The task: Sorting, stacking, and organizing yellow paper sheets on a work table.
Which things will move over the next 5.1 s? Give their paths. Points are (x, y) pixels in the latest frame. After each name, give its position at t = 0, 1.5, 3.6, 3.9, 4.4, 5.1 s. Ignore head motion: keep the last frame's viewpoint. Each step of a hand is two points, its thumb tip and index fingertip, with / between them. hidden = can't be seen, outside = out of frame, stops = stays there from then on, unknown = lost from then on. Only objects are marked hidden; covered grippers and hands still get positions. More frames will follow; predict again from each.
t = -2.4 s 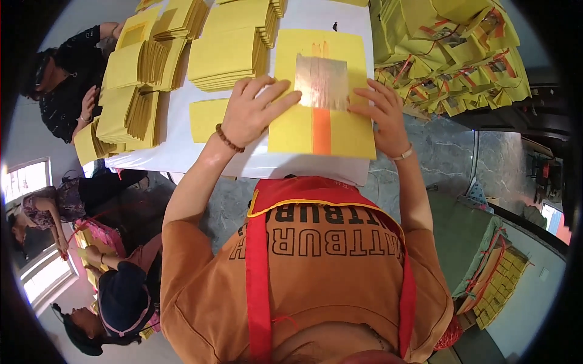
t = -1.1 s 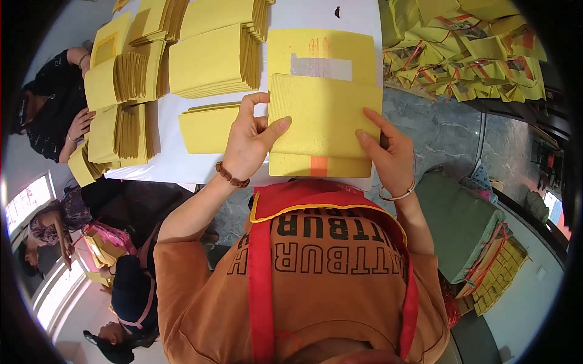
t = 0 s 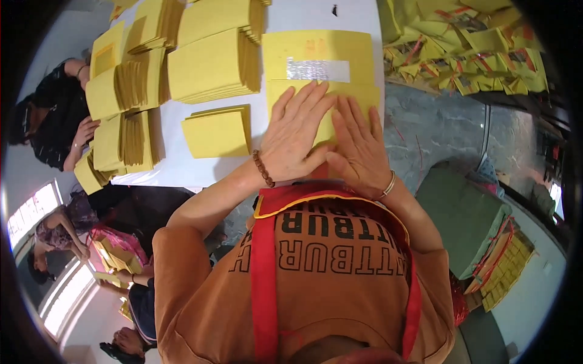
bunch of yellow joss paper sheets: (323, 114) (221, 131) stops
left hand: (327, 143)/(332, 102) (218, 144)/(228, 129) (292, 169)/(296, 155) (290, 160)/(289, 154) (291, 158)/(289, 151) (284, 147)/(286, 137)
right hand: (327, 154)/(328, 115) (392, 104)/(390, 78) (362, 122)/(358, 114) (364, 121)/(358, 116) unknown

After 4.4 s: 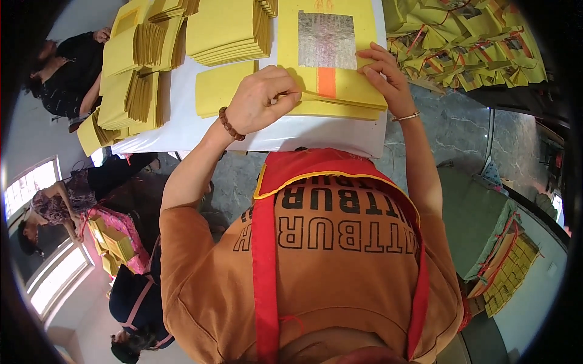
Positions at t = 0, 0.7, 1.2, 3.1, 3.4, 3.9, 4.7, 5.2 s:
bunch of yellow joss paper sheets: (328, 51) (328, 44) (333, 70) (326, 63) (325, 53) (323, 56) (324, 63) (324, 54)
left hand: (295, 97)/(293, 92) (289, 84)/(291, 79) (282, 96)/(299, 75) (343, 91)/(344, 58) (339, 95)/(343, 61) (318, 75)/(316, 40) (326, 94)/(315, 39) (340, 89)/(341, 72)

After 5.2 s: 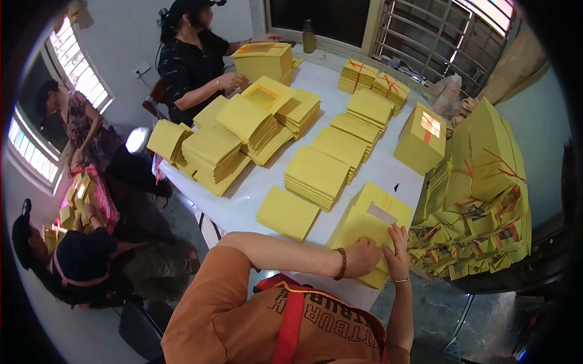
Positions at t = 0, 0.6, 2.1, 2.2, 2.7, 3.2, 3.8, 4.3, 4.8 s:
bunch of yellow joss paper sheets: (369, 235) (289, 218) (289, 215) stops
left hand: (364, 261)/(371, 250) (277, 226)/(293, 217) (288, 233)/(292, 218) (288, 228)/(290, 216) (334, 264)/(343, 255) (342, 253)/(338, 249) (342, 251)/(337, 248) (344, 238)/(342, 242) (341, 238)/(356, 228)
right hand: (382, 248)/(388, 229) (391, 250)/(398, 236) (387, 250)/(386, 241) (385, 250)/(384, 243) (385, 248)/(384, 239) (385, 251)/(382, 242) (393, 249)/(384, 242) (384, 260)/(383, 247) (384, 261)/(382, 251)

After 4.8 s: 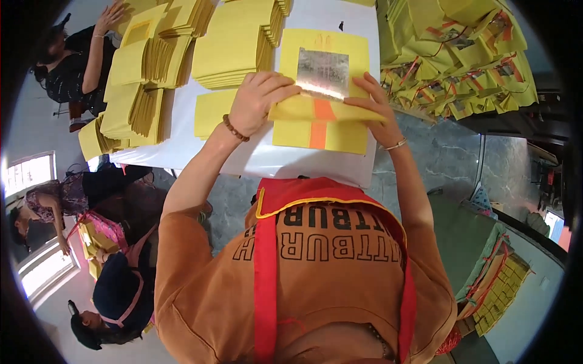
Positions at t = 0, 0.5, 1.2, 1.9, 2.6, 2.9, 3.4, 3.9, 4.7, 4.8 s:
bunch of yellow joss paper sheets: (323, 80) (326, 109) (323, 102) (322, 100) (322, 99) (325, 102) (318, 93) (227, 112) stops
left hand: (284, 108)/(295, 87) (291, 126)/(289, 121) (293, 106)/(273, 75) (339, 129)/(339, 91) (321, 124)/(322, 83) (331, 133)/(332, 89) (301, 107)/(317, 78) (229, 128)/(235, 107) (240, 134)/(240, 108) (238, 134)/(238, 110)
right hand: (357, 114)/(347, 103) (358, 132)/(356, 121) (357, 109)/(361, 94) (356, 108)/(361, 92) (325, 127)/(330, 90) (352, 116)/(353, 82) (385, 87)/(383, 61) (374, 104)/(372, 89) (371, 108)/(369, 94) (366, 107)/(364, 91)

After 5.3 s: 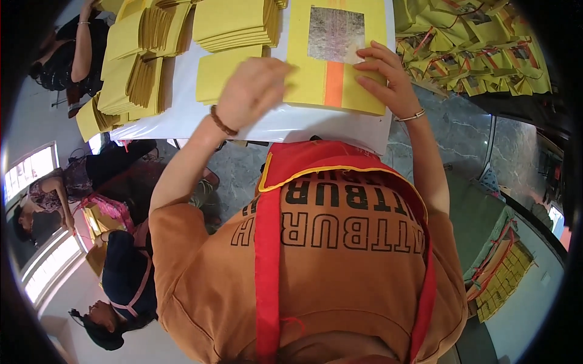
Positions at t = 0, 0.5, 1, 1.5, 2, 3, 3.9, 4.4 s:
bunch of yellow joss paper sheets: (336, 45) (336, 47) (337, 46) (335, 45) (336, 40) (340, 59) (338, 62) (336, 62)
left hand: (280, 88)/(284, 67) (306, 91)/(302, 86) (306, 86)/(299, 82) (304, 84)/(300, 81) (296, 78)/(309, 48) (300, 63)/(293, 74) (296, 53)/(290, 40) (350, 91)/(356, 53)
right hand: (361, 80)/(359, 69) (375, 70)/(362, 70) (375, 70)/(362, 70) (383, 66)/(365, 71) (369, 75)/(363, 64) (375, 75)/(385, 49) (372, 72)/(378, 50) (370, 70)/(381, 43)

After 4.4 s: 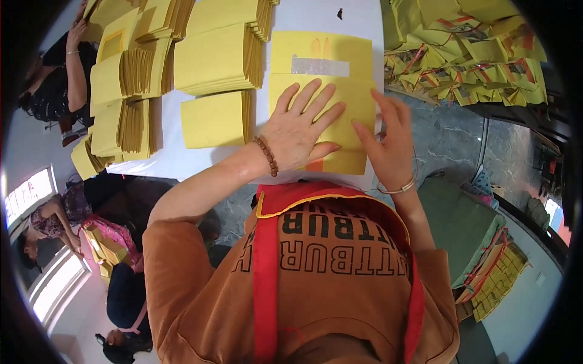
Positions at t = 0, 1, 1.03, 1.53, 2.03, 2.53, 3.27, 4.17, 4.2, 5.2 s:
bunch of yellow joss paper sheets: (322, 112) (320, 111) (319, 113) (326, 114) (302, 120) (215, 117) (223, 118) (210, 130) stops
bunch of yellow joss paper sheets: hidden hidden hidden hidden hidden (326, 94) (326, 94) (320, 93) (321, 93) (320, 81)
left hand: (335, 144)/(342, 103) (315, 137)/(322, 94) (313, 136)/(321, 94) (316, 131)/(318, 100) (286, 114)/(305, 91) (215, 126)/(220, 106) (239, 134)/(236, 111) (287, 154)/(289, 141) (287, 154)/(288, 141) (291, 145)/(282, 138)
right hand: (355, 126)/(369, 91) (326, 122)/(332, 78) (332, 124)/(338, 80) (345, 116)/(350, 78) (378, 97)/(368, 66) (349, 119)/(344, 94) (352, 110)/(347, 89) (355, 113)/(347, 107) (356, 112)/(347, 107) (355, 107)/(345, 102)

